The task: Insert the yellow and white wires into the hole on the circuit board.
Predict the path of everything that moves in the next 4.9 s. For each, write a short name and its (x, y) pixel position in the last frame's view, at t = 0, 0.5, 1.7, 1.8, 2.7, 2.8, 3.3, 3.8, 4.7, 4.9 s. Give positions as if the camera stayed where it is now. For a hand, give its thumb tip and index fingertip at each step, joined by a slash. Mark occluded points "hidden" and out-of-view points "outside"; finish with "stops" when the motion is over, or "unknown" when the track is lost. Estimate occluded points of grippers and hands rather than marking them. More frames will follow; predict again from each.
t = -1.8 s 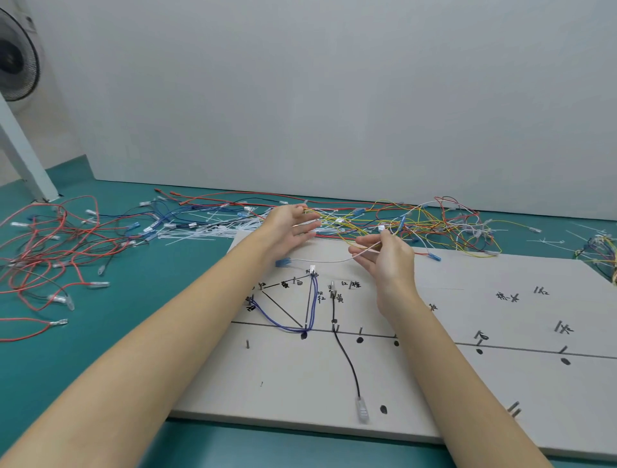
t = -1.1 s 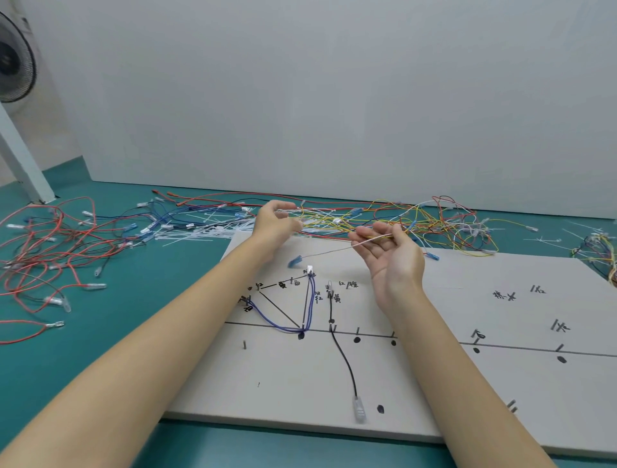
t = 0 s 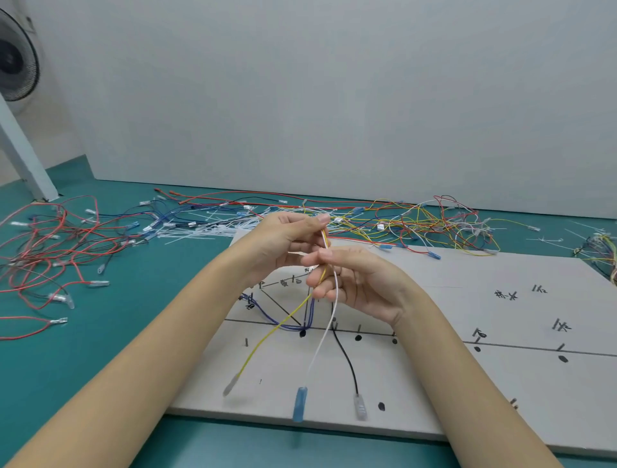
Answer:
joined yellow and white wires with blue connectors: (330, 264) (315, 277) (299, 286) (295, 281) (289, 278) (289, 279) (290, 281) (290, 283) (296, 286) (296, 287)
left hand: (332, 216)/(326, 235) (315, 214)/(299, 230) (300, 232)/(300, 236) (297, 234)/(296, 238) (296, 270)/(287, 267) (295, 273)/(286, 270) (292, 271)/(290, 277) (292, 268)/(288, 274) (292, 269)/(302, 264) (291, 271)/(303, 271)
right hand: (315, 250)/(298, 260) (306, 245)/(284, 272) (290, 271)/(275, 294) (295, 277)/(279, 298) (334, 276)/(333, 283) (335, 275)/(324, 280) (336, 278)/(324, 281) (330, 285)/(322, 288) (315, 299)/(313, 306) (314, 299)/(309, 305)

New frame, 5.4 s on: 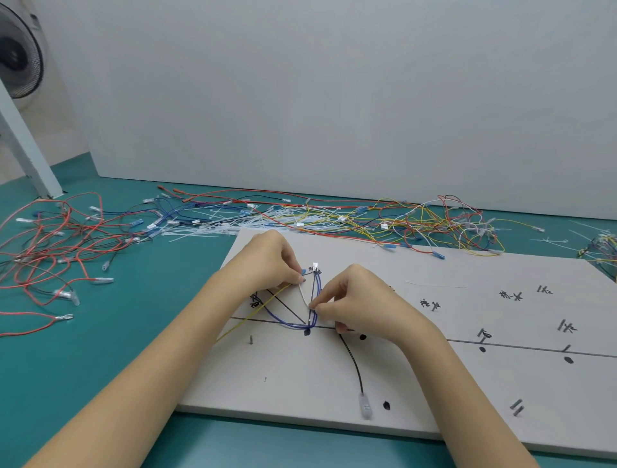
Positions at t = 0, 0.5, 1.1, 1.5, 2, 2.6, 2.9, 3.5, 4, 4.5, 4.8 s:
joined yellow and white wires with blue connectors: (297, 286) (297, 283) (302, 301) (314, 297) (308, 300) (312, 306) (309, 307) (302, 304) (301, 305) (294, 303) (294, 303)
left hand: (304, 277)/(300, 277) (290, 272)/(302, 275) (301, 298)/(304, 284) (311, 287)/(312, 292) (302, 291)/(309, 309) (308, 289)/(309, 305) (306, 290)/(309, 305) (299, 291)/(308, 305) (297, 295)/(303, 313) (280, 296)/(299, 285) (259, 298)/(275, 290)
right hand: (322, 307)/(310, 313) (318, 319)/(310, 326) (327, 325)/(313, 331) (325, 322)/(319, 303) (315, 329)/(316, 315) (316, 328)/(306, 333) (305, 326)/(303, 329) (297, 319)/(310, 324) (284, 312)/(306, 317) (299, 315)/(304, 321) (298, 315)/(303, 322)

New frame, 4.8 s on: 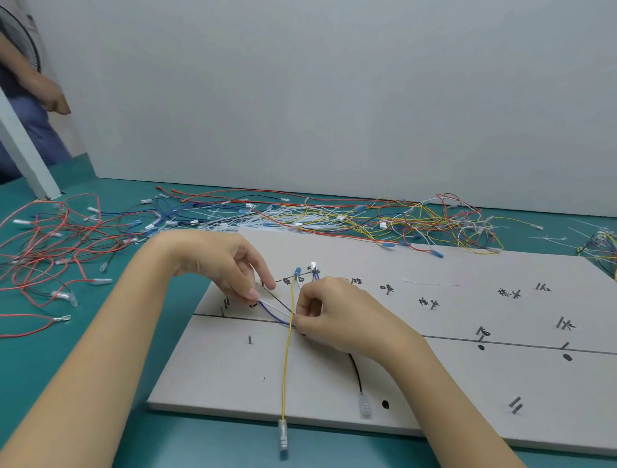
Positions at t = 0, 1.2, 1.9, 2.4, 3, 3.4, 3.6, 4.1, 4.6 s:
joined yellow and white wires with blue connectors: (292, 303) (289, 303) (290, 300) (290, 300) (290, 300) (290, 300) (290, 300) (292, 307) (307, 320)
left hand: (257, 297)/(273, 290) (247, 293)/(248, 293) (250, 283)/(260, 284) (247, 292)/(252, 289) (249, 293)/(252, 289) (260, 281)/(262, 280) (288, 271)/(290, 273) (299, 301)/(300, 300) (311, 318)/(312, 315)
right hand: (297, 315)/(302, 321) (298, 310)/(302, 319) (276, 308)/(305, 319) (285, 321)/(301, 323) (290, 320)/(303, 324) (291, 323)/(300, 326) (292, 320)/(301, 325) (295, 334)/(301, 341) (317, 333)/(320, 339)

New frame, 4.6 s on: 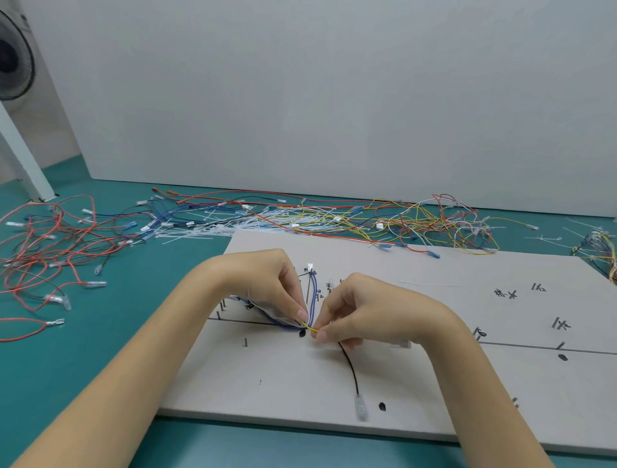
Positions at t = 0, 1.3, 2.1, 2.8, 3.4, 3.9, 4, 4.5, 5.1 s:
joined yellow and white wires with blue connectors: (304, 322) (312, 327) (314, 329) stops
left hand: (307, 320)/(308, 316) (319, 324)/(304, 322) (329, 326)/(297, 318) stops
right hand: (313, 335)/(316, 340) (338, 328)/(340, 334) (329, 275)/(332, 288) (325, 271)/(330, 286) (337, 273)/(330, 271) (327, 277)/(323, 275) (326, 276)/(323, 275) (328, 274)/(321, 278) (329, 275)/(329, 280)

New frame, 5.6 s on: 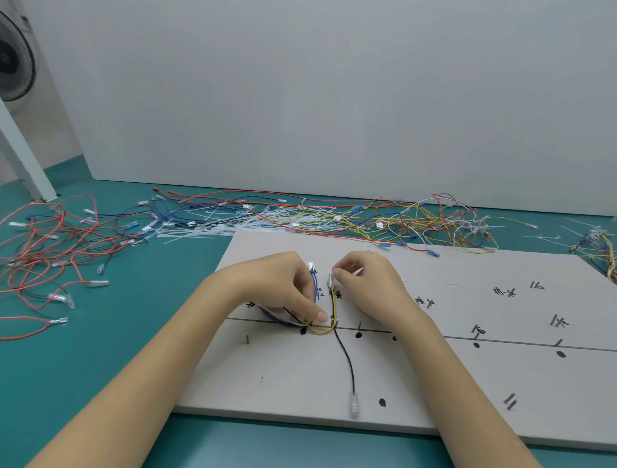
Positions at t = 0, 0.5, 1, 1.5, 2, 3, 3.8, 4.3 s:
left hand: (331, 318)/(305, 313) (295, 284)/(295, 283) (292, 269)/(296, 270) (295, 277)/(295, 278) (294, 277)/(295, 277) (300, 276)/(293, 277) stops

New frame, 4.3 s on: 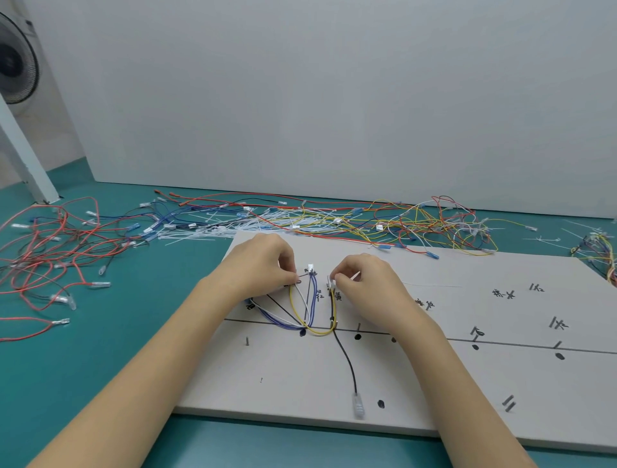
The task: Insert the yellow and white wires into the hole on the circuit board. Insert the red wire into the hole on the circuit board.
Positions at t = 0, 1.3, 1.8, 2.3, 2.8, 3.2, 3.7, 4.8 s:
red wire with blue connector: (333, 238) (333, 238) (333, 238) (332, 249) (329, 182) (311, 203) (274, 226) (307, 258)
left hand: (300, 275)/(292, 277) (298, 262)/(294, 272) (296, 263)/(295, 270) (295, 263)/(294, 271) (293, 250)/(295, 251) (267, 189)/(284, 199) (273, 207)/(274, 193) (314, 217)/(322, 218)
right hand: (340, 275)/(329, 280) (352, 266)/(341, 259) (354, 247)/(345, 239) (349, 243)/(344, 244) (341, 193)/(338, 203) (337, 221)/(340, 227) (316, 265)/(313, 265) (322, 252)/(314, 248)

